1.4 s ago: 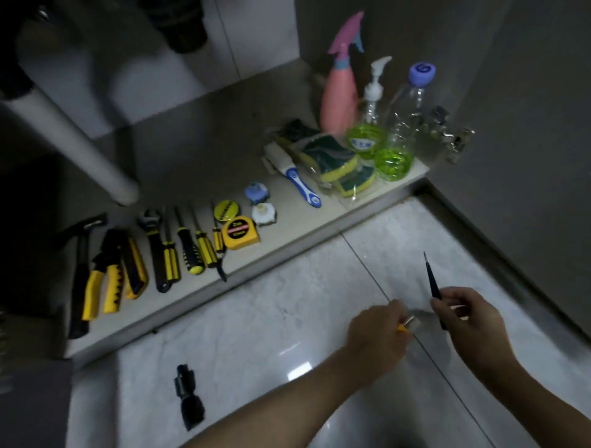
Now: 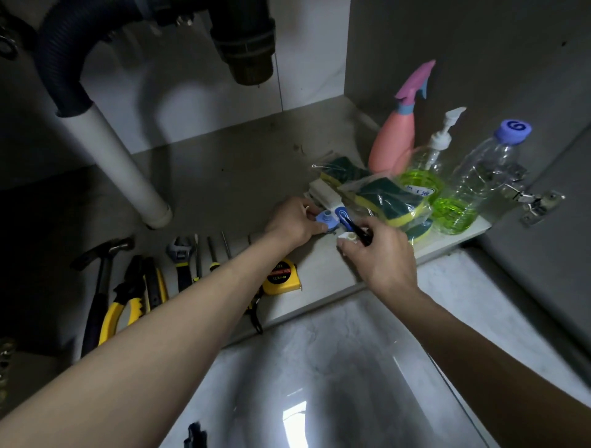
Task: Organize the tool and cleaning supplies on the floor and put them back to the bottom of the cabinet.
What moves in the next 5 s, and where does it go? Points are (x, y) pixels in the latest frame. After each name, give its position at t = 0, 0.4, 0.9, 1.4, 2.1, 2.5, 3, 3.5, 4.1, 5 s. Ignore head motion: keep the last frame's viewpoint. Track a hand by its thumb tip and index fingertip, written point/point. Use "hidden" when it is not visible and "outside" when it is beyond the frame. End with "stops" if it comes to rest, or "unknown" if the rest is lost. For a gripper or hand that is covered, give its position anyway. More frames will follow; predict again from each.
hex key set in orange holder: hidden (264, 209) (271, 220) (271, 219) (266, 223) stops
black tweezers: (360, 232) (313, 246) (314, 251) (307, 246) (307, 254) (307, 252) (307, 252) (307, 252) (321, 248) (309, 266)
small black flashlight: (195, 437) (195, 437) (195, 437) (195, 437) (195, 437) (209, 447) (312, 389) (339, 351) (372, 259) (323, 250)
left hand: (329, 226)/(319, 216) (273, 224)/(269, 207) (267, 232)/(275, 209) (270, 228)/(277, 215) (225, 328)/(230, 327) outside (291, 398)/(303, 379) (282, 324)/(291, 317) (333, 260)/(322, 236) (316, 261)/(309, 254)
right hand: (342, 236)/(354, 220) (314, 255)/(308, 235) (319, 260)/(317, 253) (306, 256)/(308, 247) (312, 286)/(307, 278) (315, 406)/(309, 406) (330, 430)/(328, 377) (343, 369)/(343, 365) (371, 276)/(383, 264) (326, 260)/(339, 257)

